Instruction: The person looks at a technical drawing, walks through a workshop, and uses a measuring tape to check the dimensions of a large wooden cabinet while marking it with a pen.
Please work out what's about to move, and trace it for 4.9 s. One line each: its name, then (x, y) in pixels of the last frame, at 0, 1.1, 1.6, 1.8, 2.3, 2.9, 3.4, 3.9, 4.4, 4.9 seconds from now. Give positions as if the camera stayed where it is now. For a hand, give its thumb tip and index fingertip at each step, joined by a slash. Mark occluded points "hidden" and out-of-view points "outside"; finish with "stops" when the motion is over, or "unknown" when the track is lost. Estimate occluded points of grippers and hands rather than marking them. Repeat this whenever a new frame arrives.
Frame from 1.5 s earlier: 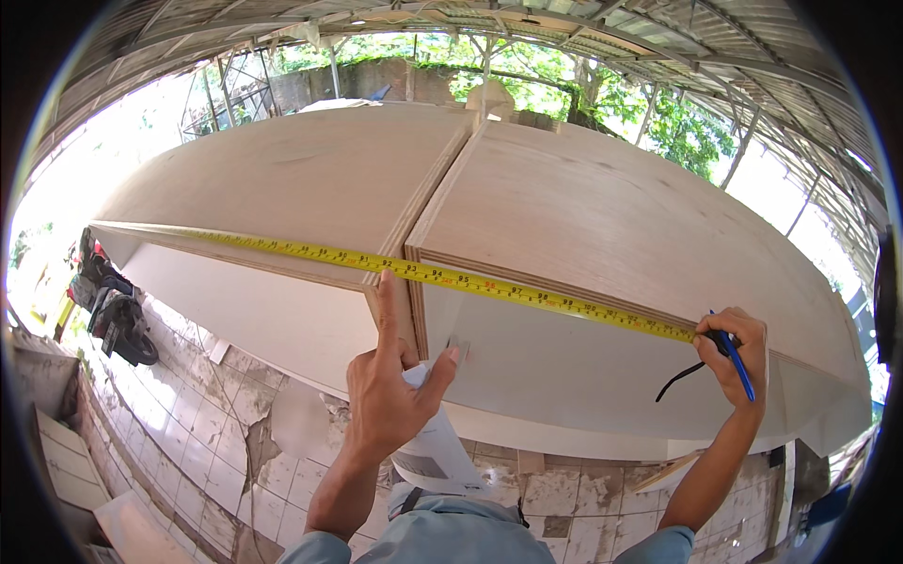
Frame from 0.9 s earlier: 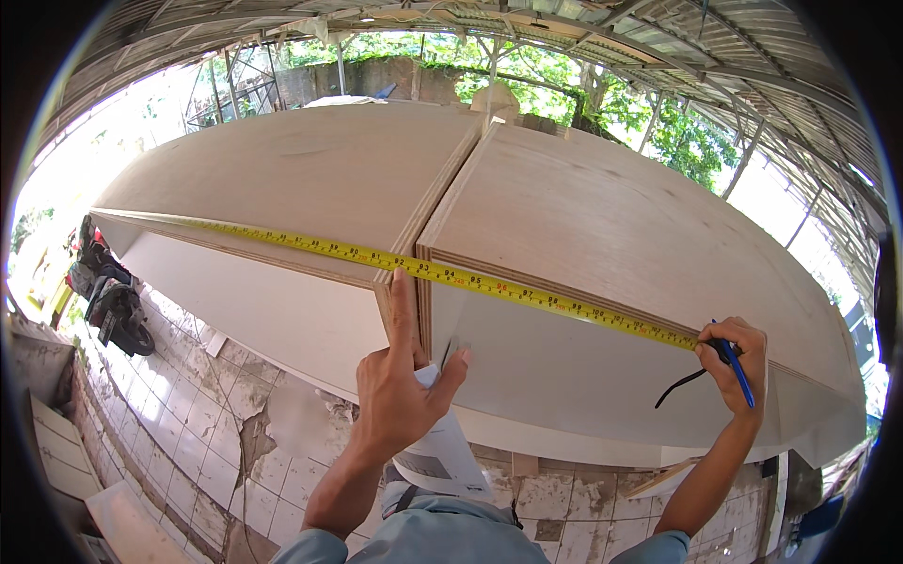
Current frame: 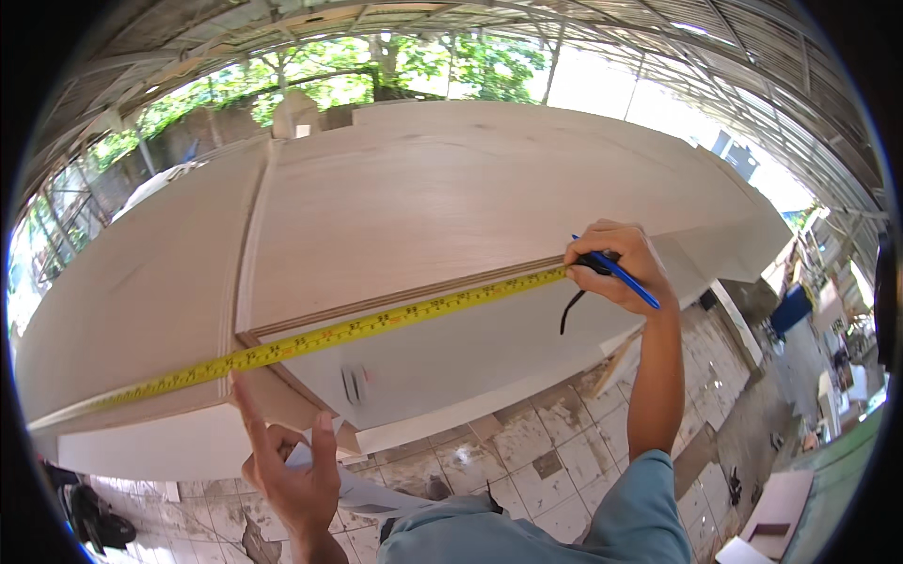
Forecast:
yellow tape measure: (402, 316) (451, 303) (442, 301) (443, 302) (442, 300) (455, 294) (468, 291) (428, 306) (387, 319) (399, 317)
blue pen: (621, 274) (596, 294) (586, 293) (583, 295) (582, 296) (612, 281) (631, 277) (644, 274) stops
white technical drawing sheets: (364, 492) (434, 456) (541, 431) (543, 429) (544, 431) (540, 429) (544, 426) (480, 430) (373, 452) (377, 455)
left hand: (313, 418)/(230, 374) (377, 401)/(320, 360) (542, 350)/(531, 286) (542, 346)/(528, 285) (548, 345)/(526, 285) (545, 346)/(518, 284) (546, 350)/(518, 285) (439, 365)/(359, 328) (287, 391)/(215, 376) (289, 391)/(226, 371)
right hand: (577, 273)/(576, 261) (572, 279)/(569, 270) (562, 277)/(562, 268) (561, 276)/(560, 268) (562, 277)/(560, 268) (588, 265)/(587, 259) (602, 261)/(600, 255) (612, 259)/(611, 249) stops

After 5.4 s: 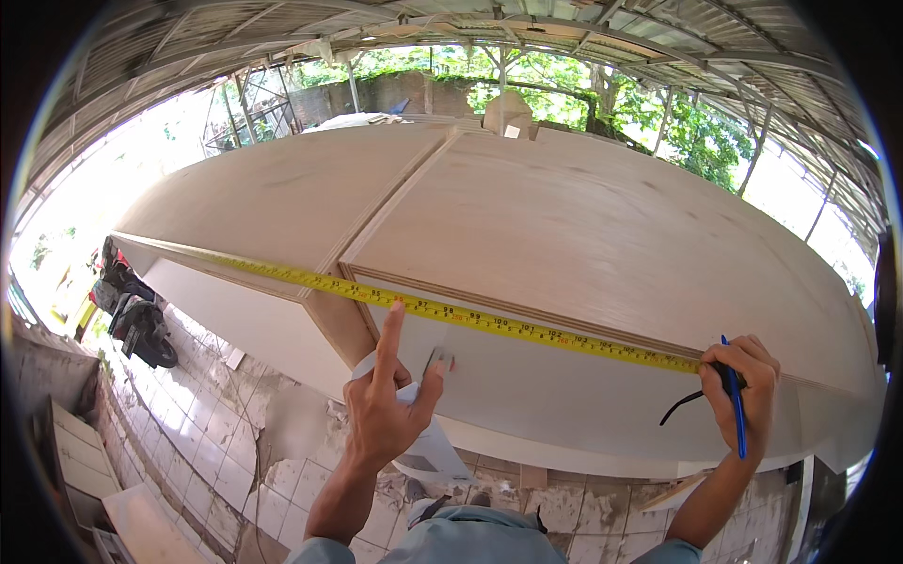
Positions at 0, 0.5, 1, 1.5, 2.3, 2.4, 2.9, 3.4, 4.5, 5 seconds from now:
yellow tape measure: (494, 324) (508, 329) (512, 328) (537, 331) (551, 332) stops
white technical drawing sheets: (430, 448) (465, 470) (485, 466) (536, 487) (544, 487) stops
left hand: (430, 368)/(391, 307) (486, 394)/(452, 320) (510, 396)/(476, 324) (579, 420)/(572, 343) (582, 420)/(577, 345) (581, 420)/(577, 344) (578, 421)/(574, 341) (582, 420)/(575, 341) (581, 421)/(573, 347) (581, 420)/(572, 350)

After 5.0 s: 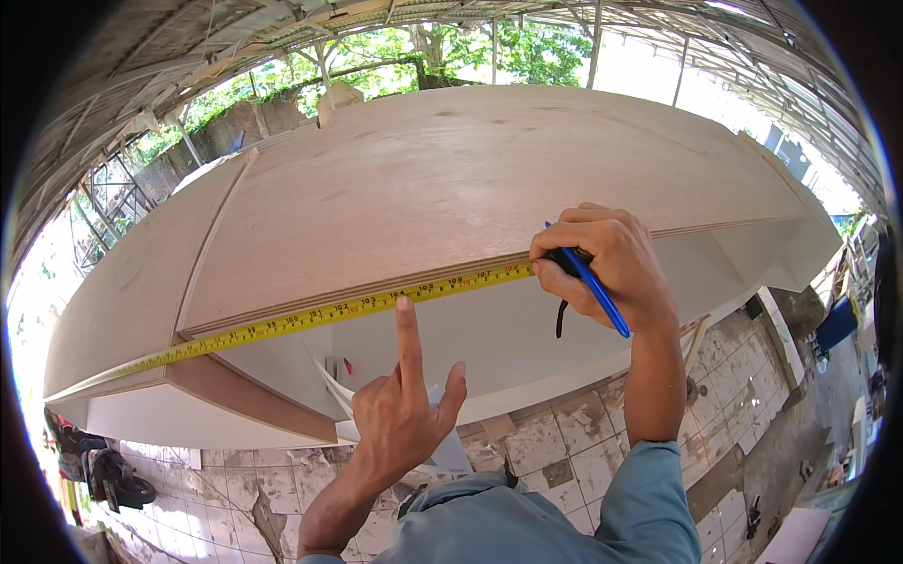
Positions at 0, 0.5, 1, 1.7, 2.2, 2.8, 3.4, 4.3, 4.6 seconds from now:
white technical drawing sheets: (446, 453) (445, 454) (446, 455) (459, 455) (466, 455) stops
left hand: (454, 373)/(402, 312) (453, 374)/(398, 307) (458, 375)/(399, 309) (480, 374)/(427, 300) stops

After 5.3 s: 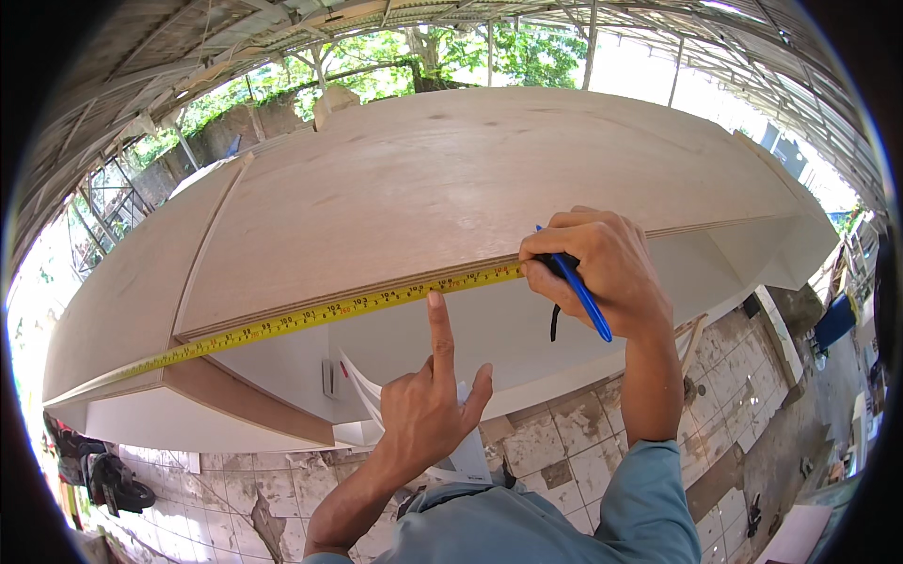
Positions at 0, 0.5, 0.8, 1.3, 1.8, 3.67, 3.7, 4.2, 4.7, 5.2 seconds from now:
yellow tape measure: (367, 303) (363, 304) (361, 305) (361, 305) (364, 303) (367, 303) (367, 303) (368, 307) (290, 446) (349, 522)
blue pen: (577, 286) (577, 286) (578, 285) (578, 285) (577, 284) (584, 282) (584, 282) (590, 282) (638, 357) hidden
white technical drawing sheets: (464, 457) (464, 459) (464, 459) (464, 459) (464, 459) (473, 454) (474, 454) (477, 463) (292, 478) (303, 505)
left hand: (480, 375)/(424, 297) (483, 374)/(425, 300) (484, 372)/(426, 298) (483, 373)/(425, 299) (482, 374)/(421, 297) (483, 376)/(429, 302) (484, 376)/(429, 302) (492, 379)/(465, 325) (161, 466)/(176, 419) (230, 513)/(238, 506)
right hand: (542, 267)/(545, 270) (541, 266)/(544, 269) (540, 266)/(541, 268) (540, 265)/(541, 266) (540, 265)/(541, 265) (536, 264)/(539, 257) (536, 265)/(539, 258) (540, 266)/(543, 259) (578, 358)/(577, 347) (531, 474)/(535, 474)

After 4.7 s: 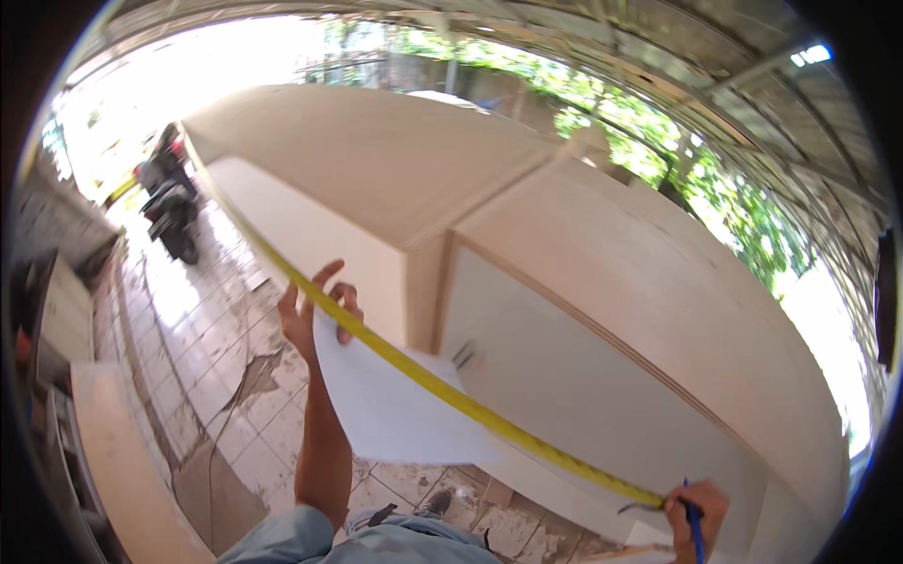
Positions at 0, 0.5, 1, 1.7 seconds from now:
yellow tape measure: (451, 396) (368, 463) (399, 504) (318, 414)
white technical drawing sheets: (392, 406) (336, 414) (341, 494) (209, 445)
left hand: (281, 287)/(337, 270) (267, 359)/(279, 360) (320, 459)/(319, 468) (179, 419)/(182, 430)
right hand: (666, 499)/(668, 492) (532, 550)/(531, 552) (417, 507)/(428, 506) (324, 416)/(335, 413)

